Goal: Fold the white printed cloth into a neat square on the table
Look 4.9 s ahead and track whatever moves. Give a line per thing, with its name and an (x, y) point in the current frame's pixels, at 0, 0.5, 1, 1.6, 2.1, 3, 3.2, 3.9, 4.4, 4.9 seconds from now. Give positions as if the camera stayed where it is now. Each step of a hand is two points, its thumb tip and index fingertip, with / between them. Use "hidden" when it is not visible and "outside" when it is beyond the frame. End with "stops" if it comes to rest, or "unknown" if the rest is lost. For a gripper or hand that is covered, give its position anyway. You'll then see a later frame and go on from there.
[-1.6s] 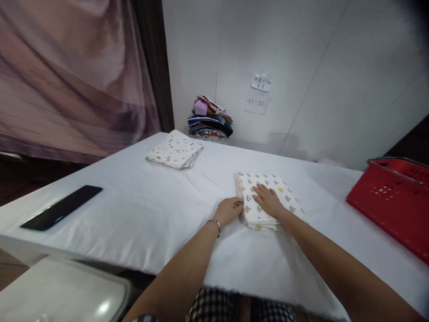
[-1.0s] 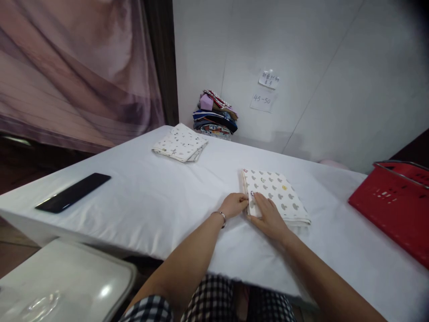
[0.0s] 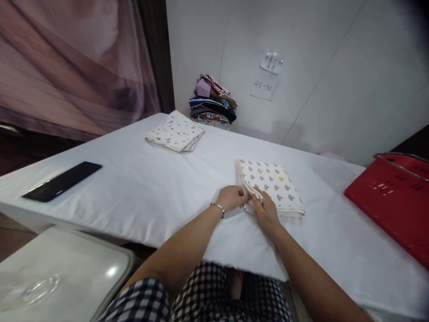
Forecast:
left hand: (249, 197)/(243, 199) (246, 195)/(244, 198) (249, 196)/(242, 198) (250, 197)/(243, 200) (252, 197)/(246, 201) (248, 193)/(247, 198) (245, 191)/(242, 194) (246, 198)/(247, 193) (247, 199)/(247, 192) (245, 191)/(243, 189)
right hand: (255, 197)/(251, 188) (251, 204)/(248, 189) (259, 200)/(257, 186) (258, 201)/(257, 186) (261, 200)/(262, 187) (257, 203)/(259, 187) (258, 203)/(261, 187) (257, 204)/(260, 188) (252, 210)/(249, 190) (255, 205)/(256, 188)

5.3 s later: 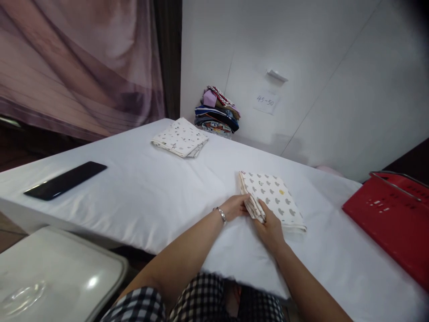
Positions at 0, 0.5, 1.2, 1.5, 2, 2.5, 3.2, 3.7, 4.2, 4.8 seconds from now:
white cloth with grey and yellow prints: (270, 199) (269, 201) (266, 205) (267, 207) (264, 206) (255, 205) (255, 207) (255, 206) (256, 204) (252, 193)
left hand: (251, 195)/(255, 202) (249, 195)/(237, 189) (247, 201)/(237, 189) (248, 200)/(236, 188) (242, 198)/(234, 181) (233, 194)/(228, 181) (233, 195)/(228, 182) (233, 195)/(228, 182) (233, 195)/(229, 181) (226, 182)/(228, 175)
right hand: (258, 218)/(260, 200) (250, 234)/(245, 212) (278, 193)/(278, 188) (277, 195)/(278, 189) (283, 203)/(284, 202) (263, 188)/(266, 176) (252, 182)/(253, 175) (235, 188)/(233, 179) (285, 207)/(289, 203) (276, 215)/(276, 205)

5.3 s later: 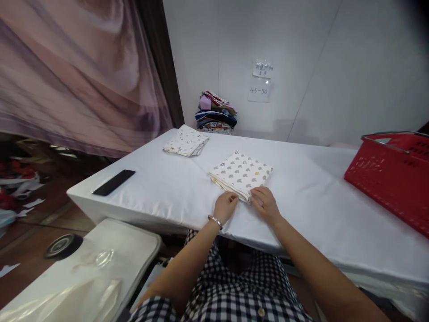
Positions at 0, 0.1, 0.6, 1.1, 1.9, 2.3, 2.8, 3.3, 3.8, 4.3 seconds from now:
right hand: (253, 197)/(250, 192) (250, 199)/(248, 194) (251, 198)/(248, 199) (251, 199)/(248, 199) (251, 199)/(249, 201) (251, 199)/(249, 200) (250, 199)/(249, 201) (250, 200)/(248, 201) (253, 197)/(249, 192) (255, 194)/(252, 188)

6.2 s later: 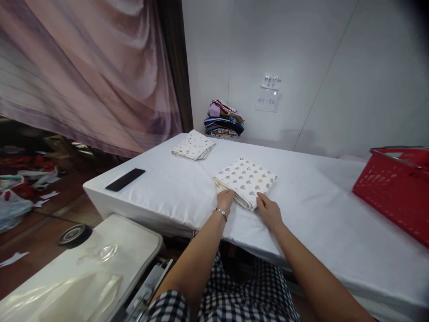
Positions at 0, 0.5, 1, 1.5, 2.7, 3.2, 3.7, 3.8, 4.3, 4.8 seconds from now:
right hand: (259, 199)/(257, 194) (258, 199)/(257, 194) (258, 199)/(257, 194) (258, 199)/(257, 194) (258, 199)/(257, 194) (257, 201)/(255, 195) (244, 203)/(242, 198) (242, 200)/(240, 199) (240, 182)/(242, 176) (246, 172)/(247, 168)

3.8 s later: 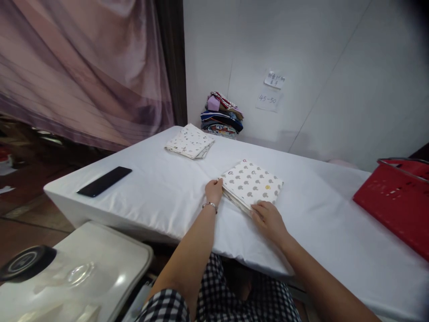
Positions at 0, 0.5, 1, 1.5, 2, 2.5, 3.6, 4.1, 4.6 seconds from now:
white cloth with grey and yellow prints: (252, 184) (250, 186) (250, 187) (252, 187) (251, 185) (250, 186) (279, 202) (282, 204) (285, 207)
left hand: (221, 179)/(221, 188) (221, 180)/(220, 188) (221, 180)/(221, 187) (222, 179)/(222, 185) (237, 188)/(237, 188) (234, 185)/(233, 191) (231, 184)/(232, 186) (234, 187)/(234, 192) (250, 178)/(242, 175)
right hand: (253, 211)/(249, 209) (247, 188)/(247, 180) (251, 176)/(252, 171) (250, 195)/(248, 188) (250, 204)/(247, 195) (268, 214)/(270, 202) (300, 202)/(296, 205) unknown

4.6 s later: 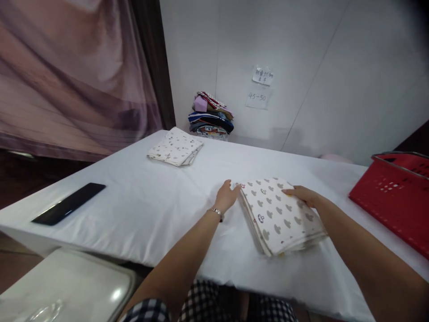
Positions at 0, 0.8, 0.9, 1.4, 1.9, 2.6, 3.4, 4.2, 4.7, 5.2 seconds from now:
white cloth with grey and yellow prints: (280, 214) (262, 191) (263, 193) (261, 190) stops
left hand: (240, 186)/(232, 182) (227, 181)/(224, 177) (228, 185)/(227, 182) (234, 195)/(236, 196) (236, 196)/(238, 197) (247, 204)/(250, 202) (250, 206)/(253, 205) (252, 211)/(252, 214) (252, 211)/(252, 213) (239, 192)/(238, 196)
right hand: (283, 191)/(286, 191) (252, 192)/(250, 185) (254, 193)/(251, 188) (256, 215)/(253, 204) (265, 203)/(261, 198) (264, 205)/(259, 199) (265, 203)/(263, 198) (264, 206)/(260, 200) (260, 211)/(256, 206) (259, 207)/(256, 207)

